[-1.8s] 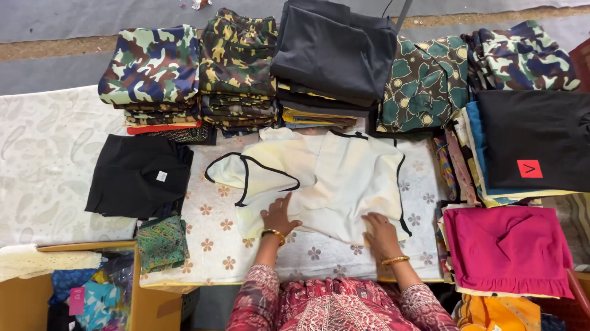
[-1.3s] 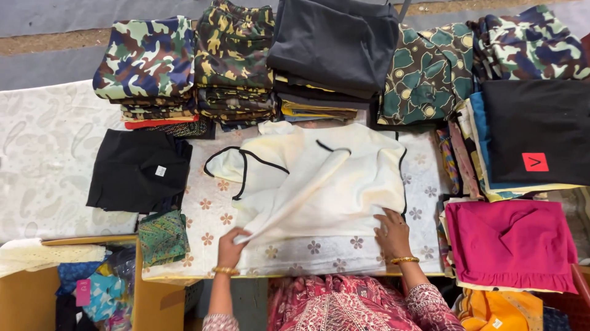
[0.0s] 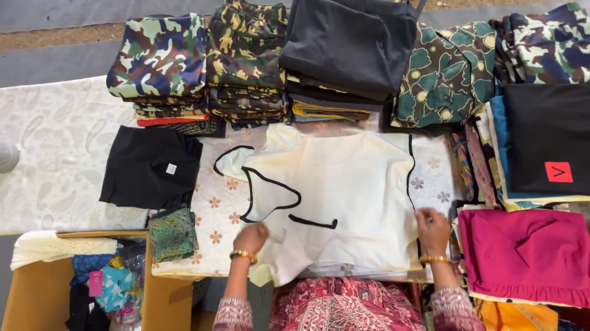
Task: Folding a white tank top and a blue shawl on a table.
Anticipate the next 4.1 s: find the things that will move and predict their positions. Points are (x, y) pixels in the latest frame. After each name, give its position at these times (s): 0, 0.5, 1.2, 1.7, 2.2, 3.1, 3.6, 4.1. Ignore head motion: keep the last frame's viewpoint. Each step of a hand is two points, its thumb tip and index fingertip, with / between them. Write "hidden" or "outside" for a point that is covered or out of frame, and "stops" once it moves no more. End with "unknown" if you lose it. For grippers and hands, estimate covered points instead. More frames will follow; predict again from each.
white top with black trim: (327, 200) (337, 199) (326, 149) (332, 155) (328, 189) (322, 197) stops
left hand: (264, 229)/(263, 232) (264, 162)/(253, 166) (218, 119)/(216, 115) (223, 192)/(223, 186) (252, 231)/(243, 225) (244, 248)/(237, 241) (292, 244)/(287, 224) (280, 241)/(276, 228)
right hand: (416, 211)/(421, 212) (409, 163)/(420, 158) (449, 127)/(458, 109) (451, 184)/(454, 175) (419, 224)/(420, 217) (416, 244)/(419, 231) (368, 234)/(372, 214) (345, 235)/(344, 216)

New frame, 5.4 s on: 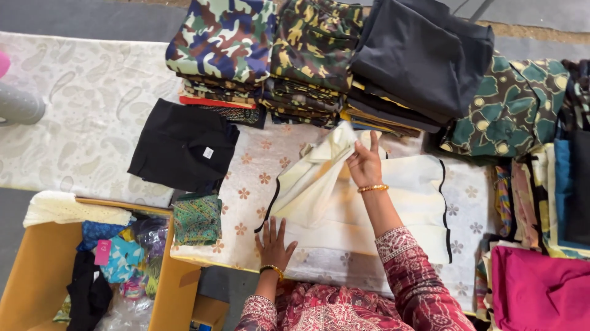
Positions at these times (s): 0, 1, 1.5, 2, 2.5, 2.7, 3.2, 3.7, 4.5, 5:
left hand: (296, 242)/(284, 219) (292, 245)/(279, 222) (291, 244)/(279, 221) (292, 244)/(280, 221) (286, 237)/(274, 221) (282, 230)/(272, 214) (267, 229)/(272, 222) (279, 229)/(286, 224) (305, 239)/(299, 221) (323, 248)/(318, 227)
right hand: (357, 145)/(370, 131) (455, 217)/(480, 208) (441, 225)/(456, 221) (463, 232)/(468, 237) (455, 252)/(463, 254) (450, 254)/(459, 256) (455, 255)/(470, 247) (401, 245)/(406, 228) (453, 243)/(465, 237) (447, 239)/(459, 238)

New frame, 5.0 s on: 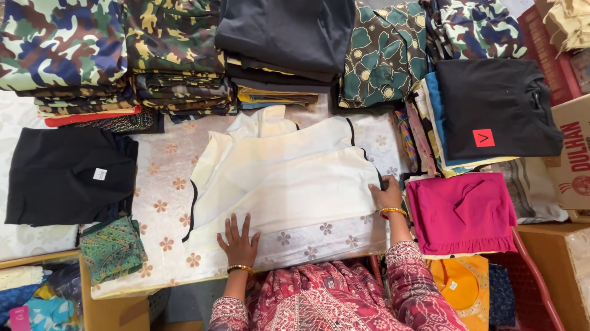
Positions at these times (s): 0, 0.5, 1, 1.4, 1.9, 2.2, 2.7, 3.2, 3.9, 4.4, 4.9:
left hand: (259, 233)/(247, 214) (258, 233)/(246, 215) (258, 233)/(246, 214) (257, 234)/(246, 215) (258, 229)/(249, 214) (278, 198)/(275, 181) (274, 209)/(274, 207) (264, 225)/(266, 222) (278, 186)/(278, 172) (274, 204)/(277, 196) (270, 210)/(268, 191)
right hand: (369, 185)/(380, 180) (370, 189)/(382, 181) (338, 199)/(334, 187) (335, 175)/(358, 161) (365, 164)/(376, 153) (359, 166)/(369, 149) (362, 159)/(367, 147) (378, 178)/(380, 176) (375, 171)/(375, 168) (374, 181)/(377, 178) (362, 184)/(382, 171)

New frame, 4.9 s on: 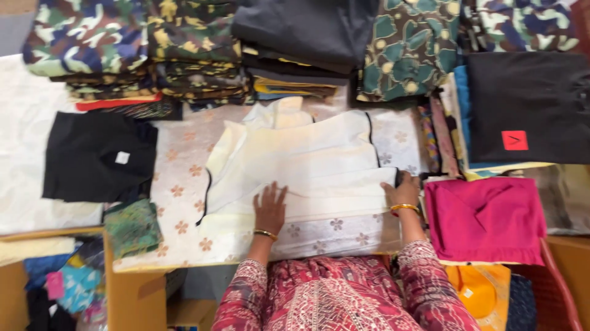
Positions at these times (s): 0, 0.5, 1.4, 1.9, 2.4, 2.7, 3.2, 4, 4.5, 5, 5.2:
white top with black trim: (297, 171) (294, 170) (295, 170) (296, 169) (299, 173) (307, 178) (303, 182) (304, 178) stops
left hand: (284, 205)/(282, 186) (287, 213)/(285, 193) (288, 215)/(286, 194) (233, 221)/(221, 211) (223, 215)/(210, 213) (225, 216)/(215, 204) (236, 213)/(235, 195) (250, 213)/(243, 200) (240, 127)/(234, 120) (237, 133)/(232, 125) (236, 132)/(230, 124)
right hand: (381, 184)/(404, 172) (382, 183)/(392, 182) (336, 198)/(344, 176) (366, 192)/(391, 172) (371, 190)/(383, 188) (383, 203)/(400, 202) (370, 205)/(388, 184) (338, 210)/(341, 190) (364, 132)/(363, 115) (371, 136)/(375, 127) (382, 129)/(382, 123)

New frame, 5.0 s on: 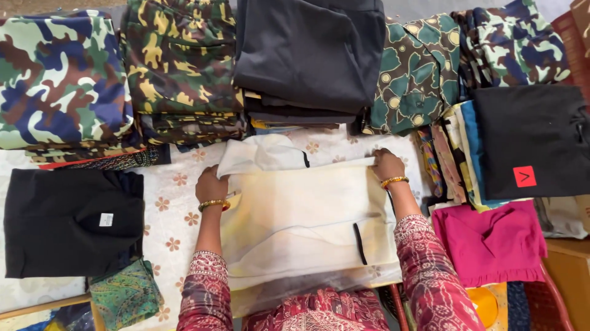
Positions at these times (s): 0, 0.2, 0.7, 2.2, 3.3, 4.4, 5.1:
white top with black trim: (304, 216) (306, 217) (297, 230) (301, 217) (302, 223) (317, 217) (313, 214)
left hand: (227, 175)/(220, 165) (227, 178)/(219, 169) (224, 258)/(226, 252) (258, 199)/(258, 195) (234, 231)/(239, 222) (225, 218)/(231, 217) (256, 226)/(254, 214)
right hand: (371, 167)/(374, 156) (382, 162)/(382, 156) (392, 221)/(387, 216) (314, 200)/(319, 183) (353, 237)/(343, 219) (414, 183)/(418, 174) (391, 203)/(403, 193)

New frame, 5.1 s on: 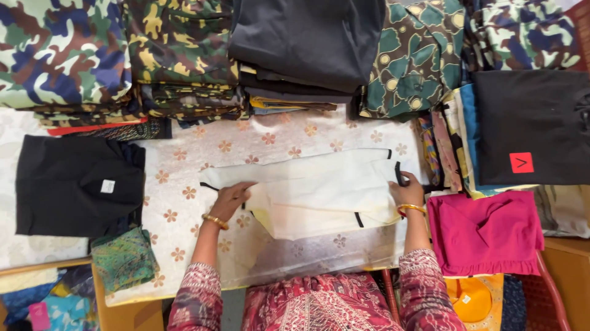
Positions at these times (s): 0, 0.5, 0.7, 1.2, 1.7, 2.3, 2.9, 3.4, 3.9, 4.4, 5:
white top with black trim: (309, 191) (302, 197) (307, 195) (308, 192) (314, 192) (307, 189) (308, 186) (306, 189) (300, 193) (297, 198) (296, 197)
left hand: (251, 197)/(251, 187) (248, 211)/(250, 199) (253, 196)/(246, 182) (247, 182)/(241, 181) (248, 174)/(240, 173) (299, 199)/(297, 173) (353, 214)/(363, 193) (346, 198)/(346, 185) (277, 231)/(268, 212) (231, 235)/(216, 228) (310, 216)/(309, 201)
right hand: (388, 184)/(401, 174) (383, 183)/(388, 187) (396, 180)/(401, 181) (395, 170)/(404, 166) (412, 182)/(424, 166) (402, 168)/(409, 167) (398, 192)/(407, 186) (347, 210)/(357, 192) (365, 196)/(389, 175) (364, 197)/(386, 173) (372, 195)/(396, 169)

